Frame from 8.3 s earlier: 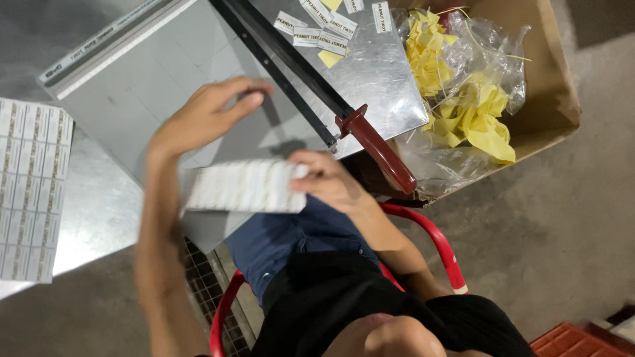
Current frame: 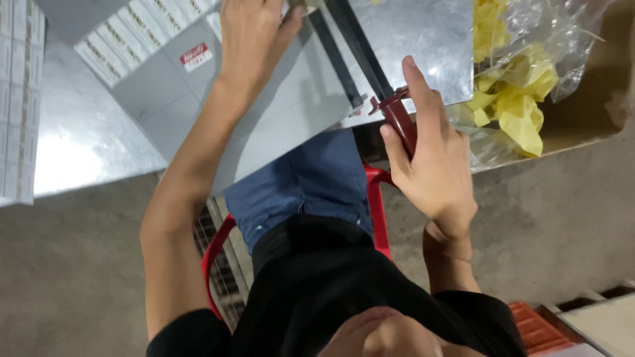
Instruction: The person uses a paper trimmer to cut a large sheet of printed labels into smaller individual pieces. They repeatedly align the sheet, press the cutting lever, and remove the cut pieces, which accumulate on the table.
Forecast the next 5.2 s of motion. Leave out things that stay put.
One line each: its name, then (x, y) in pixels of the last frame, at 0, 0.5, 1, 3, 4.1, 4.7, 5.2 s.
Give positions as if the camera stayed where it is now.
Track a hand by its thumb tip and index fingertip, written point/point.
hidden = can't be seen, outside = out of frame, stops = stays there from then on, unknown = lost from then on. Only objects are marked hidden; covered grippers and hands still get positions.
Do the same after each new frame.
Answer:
black trimmer lever with red handle: (369, 64) (362, 64) (362, 64) (355, 68) (367, 71) (361, 63) (357, 67)
printed label strip: (263, 12) (277, 16) (286, 14) (284, 20) (297, 16) (294, 16) (299, 18)
left hand: (293, 18)/(289, 2) (292, 22)/(288, 11) (293, 27)/(295, 8) (301, 23)/(299, 3) (295, 26)/(297, 8) stops
right hand: (386, 129)/(408, 73) (397, 69)/(413, 18) (395, 27)/outside (371, 123)/(376, 85) (402, 17)/outside (379, 130)/(384, 79) (378, 130)/(383, 84)

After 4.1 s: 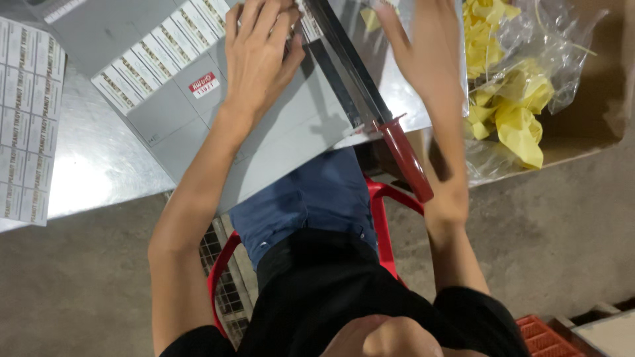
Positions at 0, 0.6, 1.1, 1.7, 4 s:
black trimmer lever with red handle: (364, 84) (358, 77) (355, 80) (354, 80) (348, 83)
right hand: (396, 31)/outside (379, 143)/(381, 93) (378, 142)/(380, 96) (377, 142)/(380, 97) (366, 138)/(373, 97)

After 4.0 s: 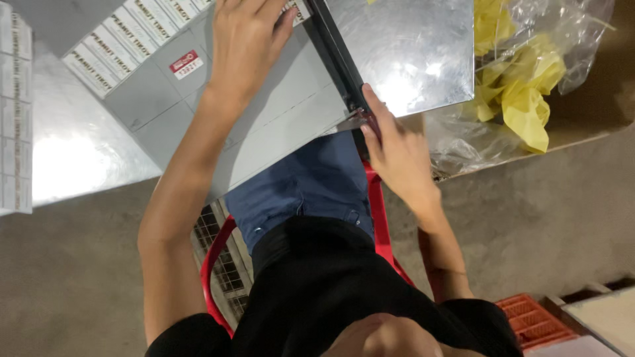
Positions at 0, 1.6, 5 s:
right hand: (364, 124)/(371, 80) (379, 130)/(379, 82) (403, 95)/(414, 55)

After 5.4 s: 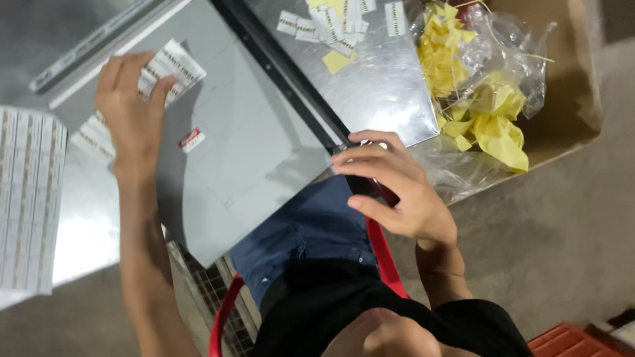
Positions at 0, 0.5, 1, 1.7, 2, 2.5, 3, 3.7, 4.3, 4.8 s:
black trimmer lever with red handle: (308, 99) (314, 93) (316, 90) (322, 95) (318, 93) (325, 95) (322, 102) (310, 104) stops
printed label strip: hidden hidden (160, 103) (235, 109) (236, 100) (236, 98) (232, 95) (227, 99) stops
left hand: (173, 83)/(154, 66) (179, 82)/(160, 62) (164, 71)/(151, 67) (240, 73)/(234, 66) (259, 93)/(259, 78) (256, 90)/(259, 73) (261, 88)/(261, 71) stops
right hand: (350, 199)/(342, 167) (359, 205)/(350, 178) (363, 199)/(353, 175) (349, 165)/(355, 112) (355, 154)/(349, 105) (357, 150)/(341, 107) (355, 158)/(341, 119) (351, 163)/(335, 122) stops

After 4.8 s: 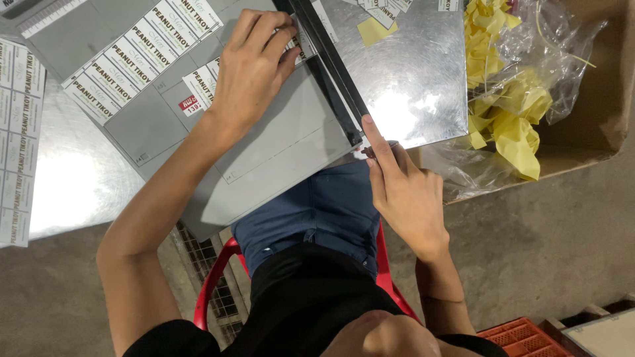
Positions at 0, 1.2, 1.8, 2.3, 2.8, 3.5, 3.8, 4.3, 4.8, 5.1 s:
black trimmer lever with red handle: (344, 84) (351, 86) (349, 88) (359, 100) (359, 100) (356, 92) (355, 92) (355, 93) (362, 91) (365, 99)
printed label strip: (248, 61) (251, 61) (259, 51) (260, 49) (260, 51) (257, 48) (257, 48) (258, 49) (257, 45) (260, 49)
right hand: (374, 161)/(369, 116) (378, 161)/(378, 118) (377, 159)/(376, 115) (410, 76)/(416, 47) unknown

